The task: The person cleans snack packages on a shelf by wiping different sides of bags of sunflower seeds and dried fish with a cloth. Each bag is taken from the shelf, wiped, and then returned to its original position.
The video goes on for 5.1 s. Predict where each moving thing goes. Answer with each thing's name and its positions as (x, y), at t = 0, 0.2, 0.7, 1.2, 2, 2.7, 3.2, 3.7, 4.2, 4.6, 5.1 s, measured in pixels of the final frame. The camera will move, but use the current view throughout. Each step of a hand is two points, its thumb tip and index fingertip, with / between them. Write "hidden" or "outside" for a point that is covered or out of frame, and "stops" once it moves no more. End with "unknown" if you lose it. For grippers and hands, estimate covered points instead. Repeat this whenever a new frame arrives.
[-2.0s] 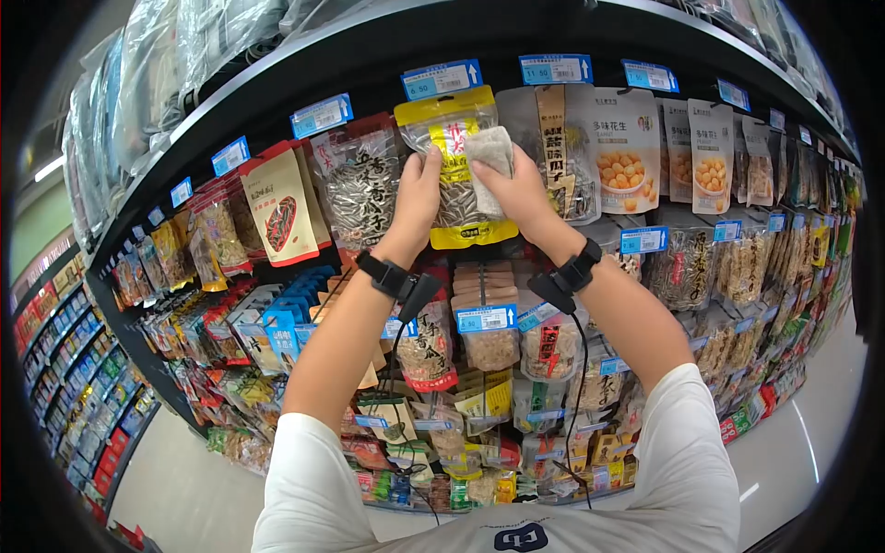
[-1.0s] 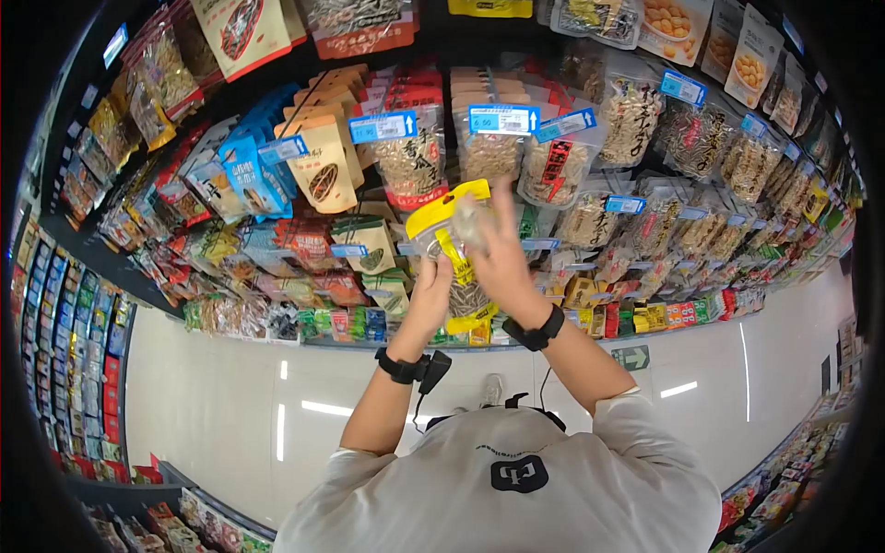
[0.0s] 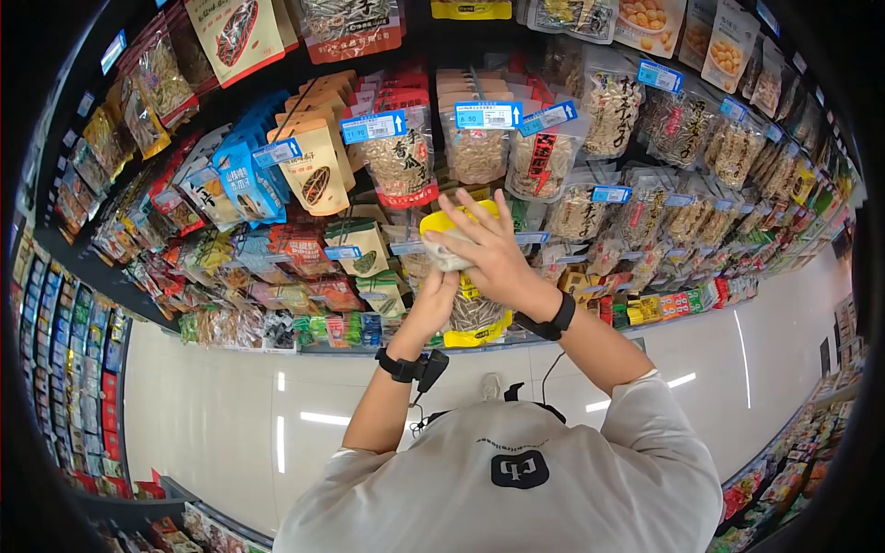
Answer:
yellow sunflower seed bag: (470, 276) (478, 280) (466, 254) (449, 231) (432, 212) (429, 212) (418, 224) (433, 231) (430, 230) (474, 214) (471, 238)
gray-white cloth: (448, 250) (465, 218) (472, 256) (471, 267) (471, 266) (459, 282) (484, 276) (495, 275) (515, 264) (507, 248) (540, 238)
left hand: (450, 264)/(452, 245) (466, 272)/(467, 252) (435, 240)/(462, 232) (419, 222)/(444, 212) (407, 206)/(420, 194) (402, 202)/(420, 195) (389, 212)/(411, 199) (423, 220)/(430, 209) (423, 220)/(428, 210) (456, 222)/(464, 200) (470, 245)/(463, 223)
right hand: (468, 254)/(433, 233) (492, 222)/(461, 195) (497, 256)/(460, 236) (499, 264)/(471, 233) (491, 271)/(455, 250) (481, 282)/(451, 271) (502, 278)/(469, 264) (512, 275)/(491, 261) (529, 266)/(512, 248) (484, 267)/(501, 220) (524, 234)/(528, 212)

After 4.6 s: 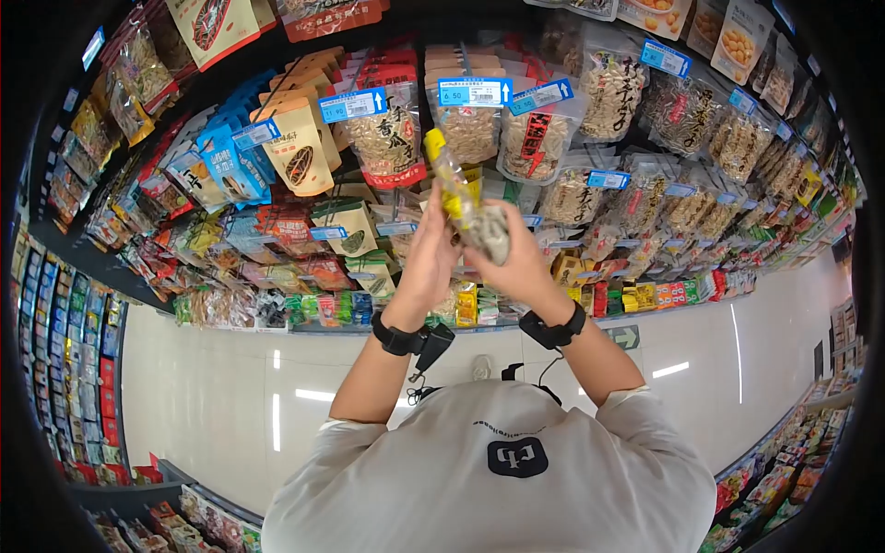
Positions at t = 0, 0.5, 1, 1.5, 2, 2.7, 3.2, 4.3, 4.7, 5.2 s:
yellow sunflower seed bag: (456, 198) (453, 223) (474, 241) (479, 244) (470, 231) (441, 202) (435, 204) (443, 221) (457, 230) (447, 194)
gray-white cloth: (491, 235) (528, 224) (471, 220) (465, 210) (456, 247) (465, 245) (458, 220) (457, 216) (461, 204) (480, 217)
left hand: (435, 206)/(446, 182) (452, 230)/(446, 206) (485, 253)/(473, 224) (484, 257)/(468, 221) (477, 245)/(457, 203) (434, 208)/(432, 184) (418, 198)/(433, 182) (421, 212)/(446, 200) (433, 226)/(445, 208) (431, 205)/(434, 167)
right hand: (466, 255)/(485, 204) (511, 220)/(517, 196) (494, 217)/(469, 189) (479, 211)/(460, 184) (480, 229)/(448, 209) (490, 250)/(452, 222) (478, 229)/(445, 202) (472, 229)/(449, 194) (470, 216)/(447, 178) (461, 228)/(476, 191)

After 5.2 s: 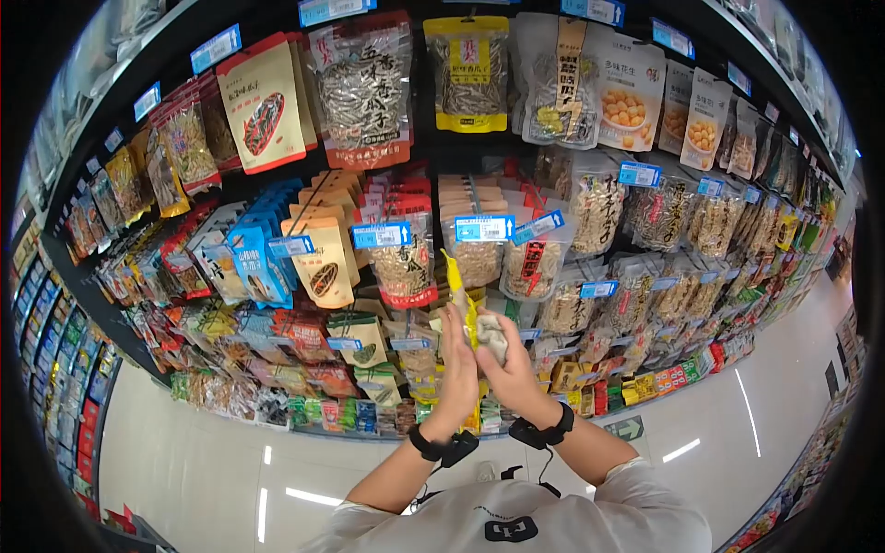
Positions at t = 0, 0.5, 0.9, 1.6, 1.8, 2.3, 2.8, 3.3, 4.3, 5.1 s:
yellow sunflower seed bag: (465, 318) (501, 210) (479, 92) (475, 78) (474, 80) (467, 78) (468, 76) (475, 77) stops
gray-white cloth: (491, 336) (556, 214) (532, 85) (530, 67) (523, 67) (522, 90) (519, 113) (511, 130) (512, 232) (402, 378)
left hand: (454, 328)/(452, 294) (474, 218)/(442, 185) (462, 85)/(443, 76) (460, 64)/(441, 60) (461, 65)/(444, 65) (464, 89)/(418, 75) (481, 99)/(433, 83) (479, 103)/(443, 88) (409, 272)/(411, 222) (326, 394)/(328, 390)
right hand: (476, 345)/(487, 314) (531, 207)/(526, 185) (512, 75)/(513, 75) (510, 55)/(502, 62) (506, 57)/(499, 66) (511, 88)/(521, 83) (507, 111)/(521, 93) (500, 131)/(515, 103) (499, 237)/(528, 191) (392, 378)/(412, 366)

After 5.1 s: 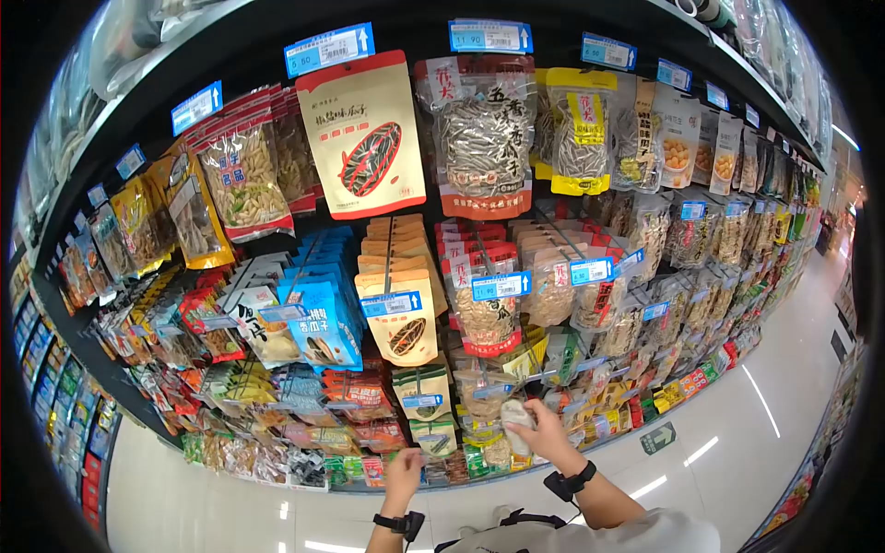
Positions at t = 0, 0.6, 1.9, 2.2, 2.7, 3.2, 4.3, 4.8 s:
gray-white cloth: (517, 423) (544, 169) (550, 297) (567, 318) (492, 397) (526, 377) (484, 412) (505, 386)
red-trimmed clear sunflower seed bag: (480, 137) (480, 137) (495, 278) (485, 360) (490, 418) (498, 424) (495, 428) (488, 421)
left hand: (418, 455)/(417, 451) (476, 193)/(444, 159) (508, 312)/(472, 273) (500, 385)/(471, 357) (503, 446)/(480, 418) (506, 453)/(486, 424) (503, 449)/(484, 421) (501, 440)/(481, 417)
right hand: (508, 426)/(524, 410) (532, 162)/(538, 147) (540, 291)/(536, 267) (549, 325)/(571, 305) (498, 406)/(500, 391) (527, 385)/(535, 366) (496, 415)/(486, 403) (511, 404)/(504, 389)

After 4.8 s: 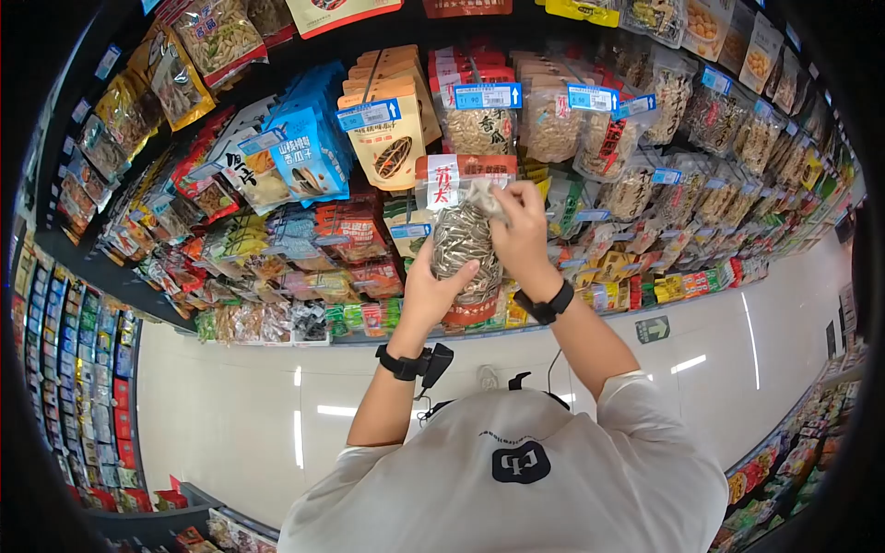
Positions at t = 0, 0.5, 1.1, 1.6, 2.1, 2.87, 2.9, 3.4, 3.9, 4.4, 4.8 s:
gray-white cloth: (484, 199) (461, 236) (468, 184) (457, 214) (458, 199) (463, 186) (461, 186) (411, 210) (437, 270) (462, 203) (458, 246)
red-trimmed clear sunflower seed bag: (466, 242) (453, 221) (432, 201) (381, 175) (379, 180) (405, 197) (402, 197) (402, 193) (410, 194) (453, 217) (393, 194)
left hand: (477, 262)/(458, 236) (453, 246)/(437, 222) (434, 222)/(418, 199) (388, 197)/(377, 185) (383, 198)/(376, 187) (370, 202)/(404, 187) (371, 203)/(406, 188) (387, 205)/(393, 176) (379, 216)/(395, 190) (421, 227)/(436, 202) (359, 217)/(392, 196)
right hand: (491, 221)/(482, 201) (474, 247)/(457, 228) (467, 195)/(471, 177) (452, 225)/(460, 207) (449, 196)/(460, 183) (452, 185)/(460, 172) (451, 185)/(462, 169) (408, 223)/(404, 199) (443, 271)/(436, 257) (453, 207)/(457, 185) (452, 252)/(454, 226)

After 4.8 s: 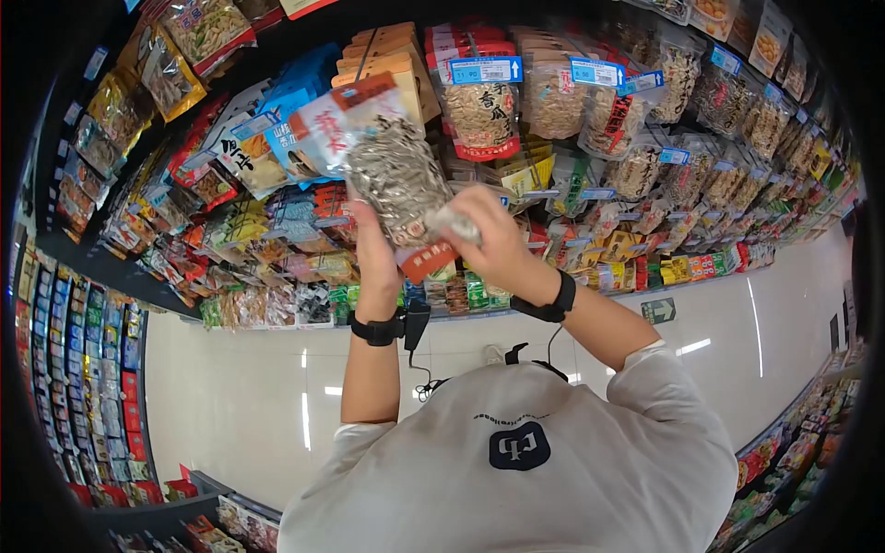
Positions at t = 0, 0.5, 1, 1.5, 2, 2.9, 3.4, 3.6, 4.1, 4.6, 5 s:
gray-white cloth: (455, 225) (454, 208) (419, 244) (409, 238) (456, 197) (447, 208) (421, 244) (428, 252) (445, 238) (483, 193) hidden
red-trimmed clear sunflower seed bag: (387, 173) (369, 184) (381, 198) (373, 203) (372, 208) (364, 212) (374, 204) (367, 203) (378, 209) (382, 210) (406, 194)
left hand: (350, 198)/(387, 175) (340, 210)/(360, 182) (358, 207)/(381, 185) (350, 215)/(374, 192) (361, 209)/(379, 189) (353, 215)/(369, 195) (350, 210)/(377, 189) (352, 210)/(374, 188) (355, 208)/(378, 189) (368, 208)/(389, 191) (359, 209)/(371, 175)
right hand: (449, 233)/(451, 205) (451, 216)/(450, 191) (429, 245)/(414, 223) (425, 243)/(411, 231) (459, 206)/(446, 184) (454, 222)/(448, 205) (434, 251)/(408, 228) (441, 251)/(414, 240) (460, 245)/(441, 244) (491, 204)/(478, 185) (433, 256)/(440, 181)

